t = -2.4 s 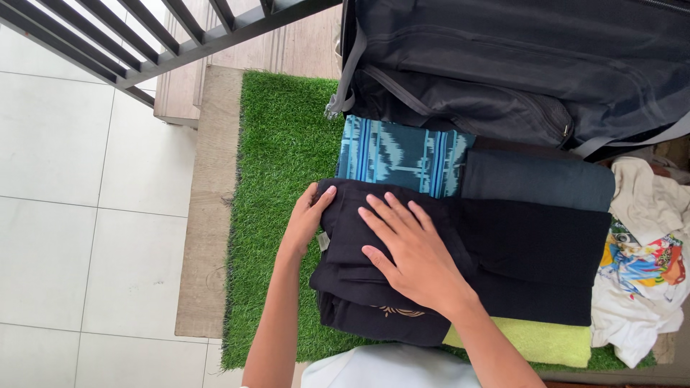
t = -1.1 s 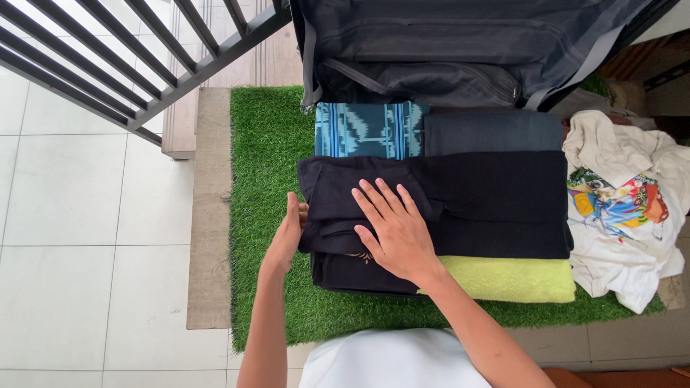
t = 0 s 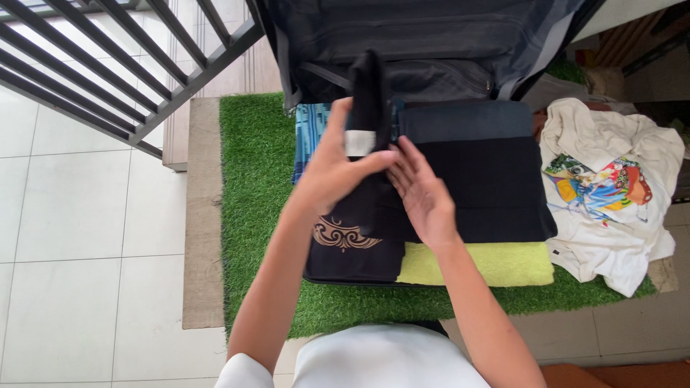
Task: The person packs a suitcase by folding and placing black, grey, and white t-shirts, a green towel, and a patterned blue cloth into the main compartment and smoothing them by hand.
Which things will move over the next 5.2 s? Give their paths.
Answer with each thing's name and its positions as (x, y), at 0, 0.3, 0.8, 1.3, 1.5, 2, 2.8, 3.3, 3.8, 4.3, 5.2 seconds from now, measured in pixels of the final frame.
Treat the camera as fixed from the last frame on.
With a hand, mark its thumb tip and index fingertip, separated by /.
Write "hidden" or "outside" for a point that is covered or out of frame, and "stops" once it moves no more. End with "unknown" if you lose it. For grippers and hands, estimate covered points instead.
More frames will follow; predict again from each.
black CREW t-shirt: (431, 185) (499, 173) (486, 183) (479, 188) (480, 186) (474, 188) (492, 179) (460, 186) (462, 182) (453, 186) (419, 167)
left hand: (396, 154)/(360, 91) (477, 209)/(472, 166) (444, 211)/(433, 196) (428, 165)/(405, 147) (414, 145)/(409, 135) (406, 141)/(400, 139) (436, 136)/(415, 137) (389, 142)/(364, 141) (401, 141)/(377, 134) (391, 144)/(373, 135) (335, 135)/(323, 133)
right hand: (417, 173)/(400, 140) (514, 156)/(482, 134) (552, 172)/(526, 156) (552, 161)/(532, 154) (538, 152)/(530, 146) (526, 151)/(534, 140) (522, 176)/(538, 147) (434, 187)/(443, 154) (468, 178)/(484, 147) (536, 159)/(535, 158) (511, 127)/(521, 107)

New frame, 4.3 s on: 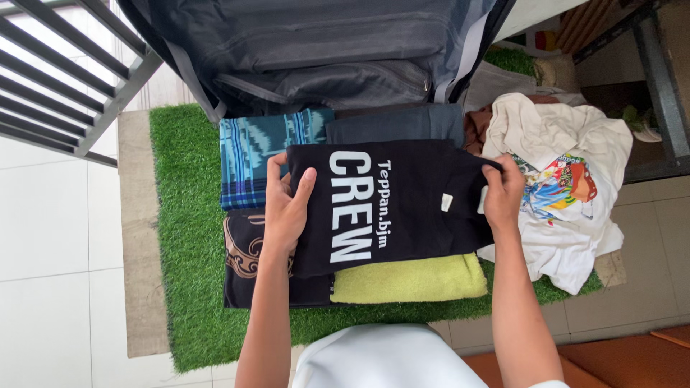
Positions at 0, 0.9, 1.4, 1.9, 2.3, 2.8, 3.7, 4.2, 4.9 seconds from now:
black CREW t-shirt: (392, 205) (357, 185) (364, 186) (386, 181) (423, 182) (428, 180) (429, 173) (304, 136) (277, 163)
left hand: (311, 170)/(298, 158) (262, 157)/(253, 154) (268, 161)/(252, 151) (346, 165)/(308, 122) (428, 193)/(417, 166) (387, 208)/(362, 183) (398, 158)/(384, 150) (247, 124)/(250, 119) (236, 150)/(224, 142)
right hand: (486, 168)/(486, 166) (457, 135)/(465, 114) (357, 175)/(375, 139) (375, 169)/(385, 140) (486, 157)/(459, 148) (478, 161)/(467, 142) (468, 163)/(474, 142) (346, 119)/(359, 101) (302, 145)/(330, 118)

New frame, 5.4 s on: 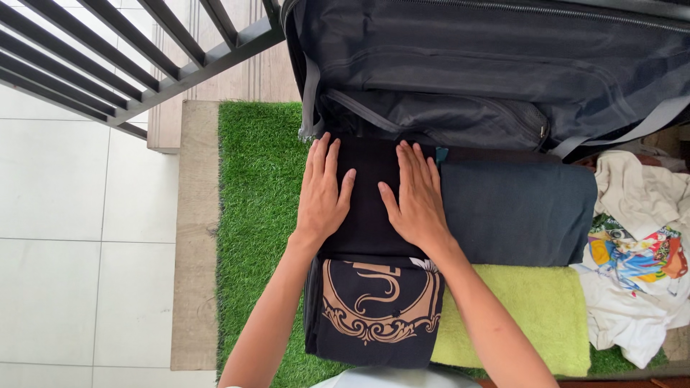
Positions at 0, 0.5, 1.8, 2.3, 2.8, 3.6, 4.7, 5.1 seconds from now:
white t-shirt with colorful print: (638, 253) (638, 253) (638, 253) (638, 253) (638, 253) (638, 253) (605, 251) (598, 282)
left hand: (352, 170)/(335, 137) (335, 175)/(315, 141) (338, 323)/(335, 305) (417, 384)/(418, 368) outside (654, 381)/(660, 375) (611, 238)/(600, 233) (608, 358)/(570, 350)
right hand: (380, 183)/(399, 144) (384, 196)/(407, 152) (445, 314)/(440, 297) (448, 361)/(447, 341) (514, 377)/(513, 360) (636, 374)/(633, 360) (617, 253)/(621, 249) (646, 281)/(618, 263)

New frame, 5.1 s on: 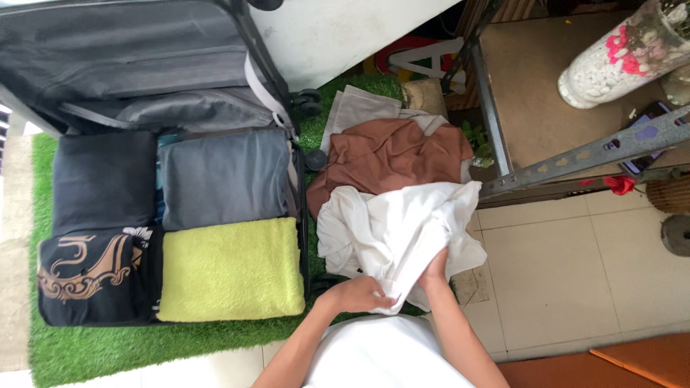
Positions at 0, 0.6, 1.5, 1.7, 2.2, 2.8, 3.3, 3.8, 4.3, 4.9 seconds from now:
white t-shirt with colorful print: (401, 237) (412, 260) (206, 208) (229, 213) (257, 206) (232, 216) stops
left hand: (393, 303)/(377, 305) (358, 351)/(368, 327) (8, 359)/(86, 288) (83, 330)/(115, 292) (149, 321)/(168, 300) (12, 320)/(51, 283) (103, 352)/(123, 343) (198, 366)/(203, 366) (205, 267)/(210, 260) (203, 235)/(207, 223)
right hand: (440, 228)/(424, 217) (447, 222)/(444, 209) (114, 233)/(106, 191) (160, 259)/(155, 228) (198, 346)/(197, 325) (278, 325)/(296, 279) (328, 375)/(335, 370) (242, 378)/(238, 374) (259, 259)/(262, 242) (309, 199)/(333, 180)

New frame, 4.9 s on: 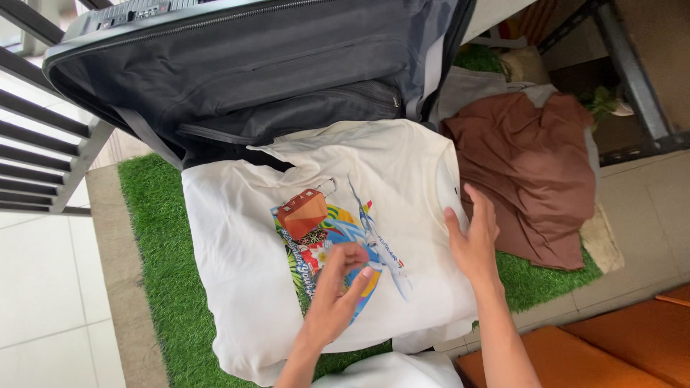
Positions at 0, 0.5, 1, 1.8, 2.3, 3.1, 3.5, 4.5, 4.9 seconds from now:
white t-shirt with colorful print: (332, 242) (326, 251) (336, 248) (336, 248) (338, 249) (344, 248) (344, 248) (350, 247) (353, 253)
left hand: (369, 273)/(364, 258) (242, 191)/(237, 176) (224, 176)/(223, 164) (220, 176)/(222, 168) (201, 179)/(184, 168) (217, 342)/(219, 330) (319, 366)/(327, 346) outside/(181, 374) outside
right hand: (447, 212)/(468, 188) (428, 141)/(433, 137) (424, 138)/(422, 122) (411, 130)/(410, 121) (428, 142)/(416, 130) (367, 288)/(361, 266) (383, 376)/(376, 362) (498, 328)/(491, 293) (513, 363)/(506, 327)

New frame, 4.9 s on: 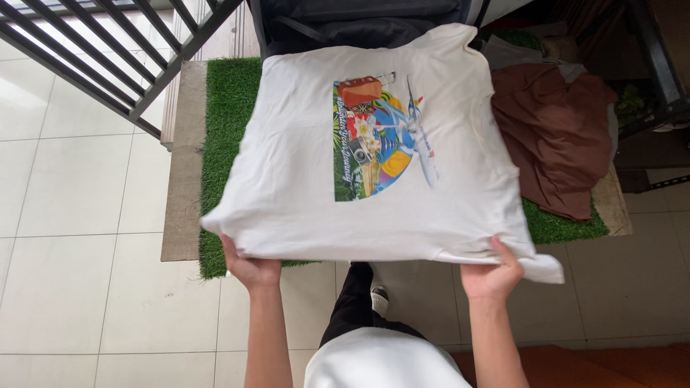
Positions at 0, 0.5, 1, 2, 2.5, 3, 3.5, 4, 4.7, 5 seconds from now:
white t-shirt with colorful print: (377, 149) (380, 143) (380, 143) (386, 159) (378, 134) (369, 102) (371, 105) (366, 107) (328, 95) (337, 105)
left hand: (222, 236)/(233, 217) (310, 266)/(319, 267) (361, 244)/(361, 230) (278, 249)/(286, 233) (205, 206)/(222, 192) (208, 137)/(223, 134) (257, 136)/(251, 139) (247, 161)/(257, 175) (199, 164)/(208, 168) (236, 175)/(232, 175)
right hand: (493, 237)/(493, 221) (472, 292)/(474, 295) (451, 258)/(452, 253) (473, 255)/(470, 245) (509, 179)/(518, 170) (506, 100)/(516, 105) (409, 126)/(418, 105) (378, 134)/(382, 115) (270, 171)/(252, 147) (268, 173)/(252, 148)

